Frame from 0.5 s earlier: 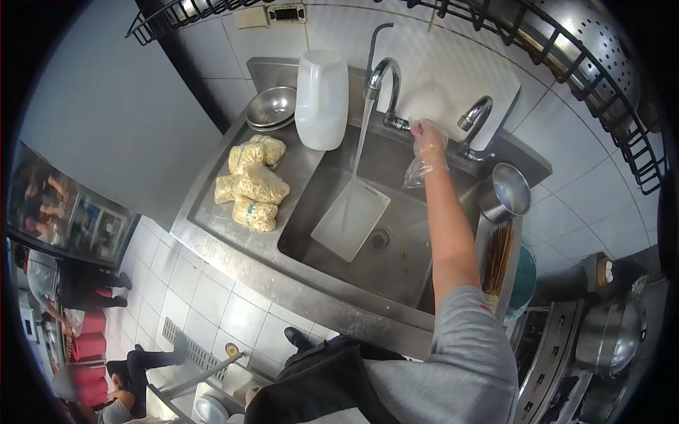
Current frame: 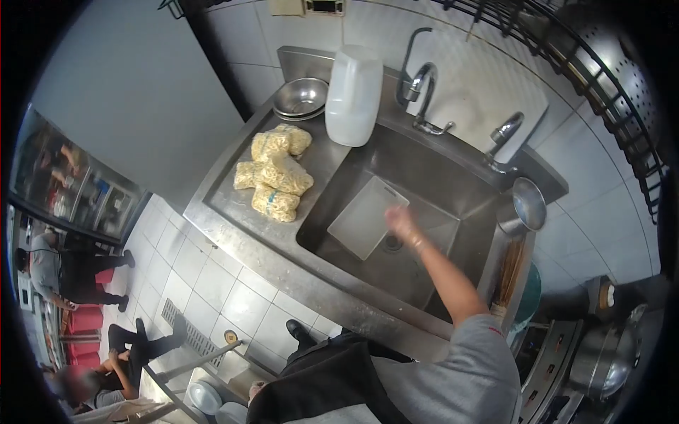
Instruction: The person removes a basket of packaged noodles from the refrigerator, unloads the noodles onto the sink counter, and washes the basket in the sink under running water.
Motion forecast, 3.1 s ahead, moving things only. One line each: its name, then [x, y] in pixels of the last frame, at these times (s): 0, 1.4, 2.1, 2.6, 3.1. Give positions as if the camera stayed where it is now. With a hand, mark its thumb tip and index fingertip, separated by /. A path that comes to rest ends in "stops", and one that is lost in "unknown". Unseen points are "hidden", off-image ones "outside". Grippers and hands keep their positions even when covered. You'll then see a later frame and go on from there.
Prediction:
white plastic basket: [367, 217] [397, 218] [407, 221] [313, 193] [116, 281]
left hand: [265, 383]/[263, 382] [273, 370]/[271, 367] [271, 361]/[268, 357] [257, 367]/[255, 366] [170, 341]/[170, 331]
right hand: [393, 210]/[392, 209] [434, 202]/[431, 212] [462, 227]/[452, 227] [424, 173]/[412, 157] [153, 296]/[153, 296]

